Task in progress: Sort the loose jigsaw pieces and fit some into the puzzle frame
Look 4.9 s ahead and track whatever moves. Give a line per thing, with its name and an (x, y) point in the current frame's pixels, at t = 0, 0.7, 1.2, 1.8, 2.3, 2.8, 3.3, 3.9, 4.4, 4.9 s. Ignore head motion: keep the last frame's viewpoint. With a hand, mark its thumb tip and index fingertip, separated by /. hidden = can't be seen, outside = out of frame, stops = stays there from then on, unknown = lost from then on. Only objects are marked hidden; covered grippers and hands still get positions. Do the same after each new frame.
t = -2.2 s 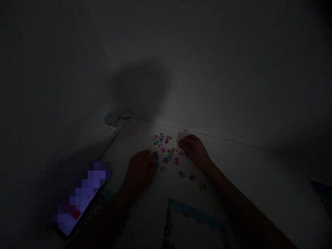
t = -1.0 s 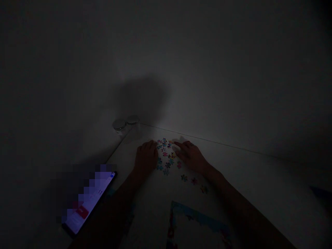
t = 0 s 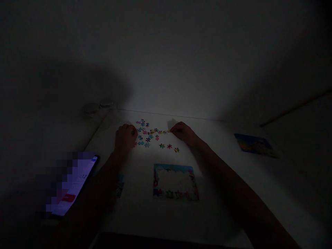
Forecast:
red and black jigsaw piece: (170, 147) (170, 147) (167, 145) (153, 140) (153, 140) (153, 140) (153, 140) hidden hidden hidden
pink and orange jigsaw piece: (169, 131) (185, 153) (174, 150) (158, 141) (158, 141) (158, 141) (158, 141) hidden hidden hidden
left hand: (135, 131)/(136, 132) (147, 132)/(147, 133) (146, 134)/(147, 129) (142, 134)/(145, 129) (140, 133)/(143, 128) (142, 136)/(146, 133) (130, 132)/(135, 126) (137, 133)/(141, 126) (129, 132)/(137, 128) (134, 131)/(138, 129)
right hand: (173, 132)/(171, 133) (189, 152)/(188, 149) (176, 149)/(173, 146) (172, 128)/(170, 127) (166, 134)/(163, 132) (164, 137)/(160, 134) (164, 137)/(160, 136) (157, 127)/(154, 126) (157, 124)/(153, 124) (160, 127)/(158, 129)

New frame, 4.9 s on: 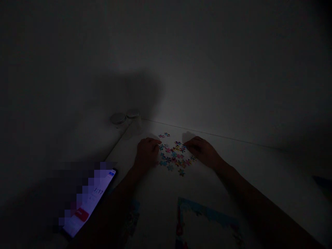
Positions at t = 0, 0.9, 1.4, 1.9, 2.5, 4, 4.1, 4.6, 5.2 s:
blue jigsaw piece: (184, 145) (188, 145) (213, 162) (215, 184) stops
white patterned jigsaw piece: hidden (156, 147) (156, 155) (195, 184) (192, 184) outside outside outside outside
left hand: (156, 146)/(161, 144) (155, 147)/(155, 147) (153, 152)/(154, 155) (184, 175)/(186, 177) (183, 175)/(190, 178) (229, 241)/(239, 244) (230, 240)/(239, 242) outside outside
right hand: (188, 147)/(184, 147) (192, 146)/(186, 146) (217, 165)/(209, 163) (219, 187)/(211, 182) stops

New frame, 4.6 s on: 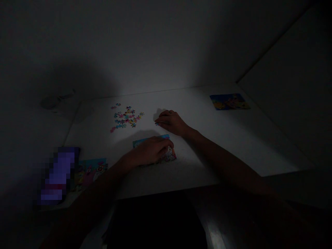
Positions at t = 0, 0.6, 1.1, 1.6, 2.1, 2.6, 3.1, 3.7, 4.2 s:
left hand: (167, 151)/(172, 149) (166, 148)/(171, 150) (167, 147)/(169, 149) (168, 149)/(172, 151) (169, 150)/(174, 151) (170, 150)/(175, 152) (167, 148)/(172, 148) (167, 164)/(168, 154) (168, 165)/(170, 155)

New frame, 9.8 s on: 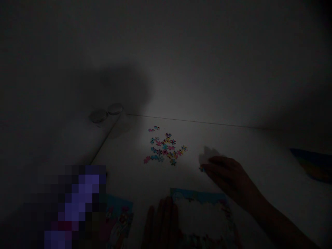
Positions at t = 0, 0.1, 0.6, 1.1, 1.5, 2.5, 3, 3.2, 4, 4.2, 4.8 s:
pink and white jigsaw piece: (159, 144) (159, 144) (158, 143) (157, 141) (197, 175) (208, 204) (216, 207) (217, 208) (222, 220) stops
left hand: (178, 230)/(177, 207) (181, 232)/(175, 206) (184, 245)/(178, 210) outside/(175, 215) outside/(175, 215) (184, 247)/(178, 215) outside/(179, 216) (184, 248)/(180, 216) outside outside outside
right hand: (210, 173)/(202, 167) (209, 174)/(199, 165) (177, 153)/(172, 145) (149, 143)/(154, 140) (197, 178)/(195, 174) (217, 214)/(206, 208) (223, 220)/(217, 213) (224, 220)/(217, 212) (231, 235)/(226, 231) (231, 233)/(226, 230) (229, 229)/(225, 228)

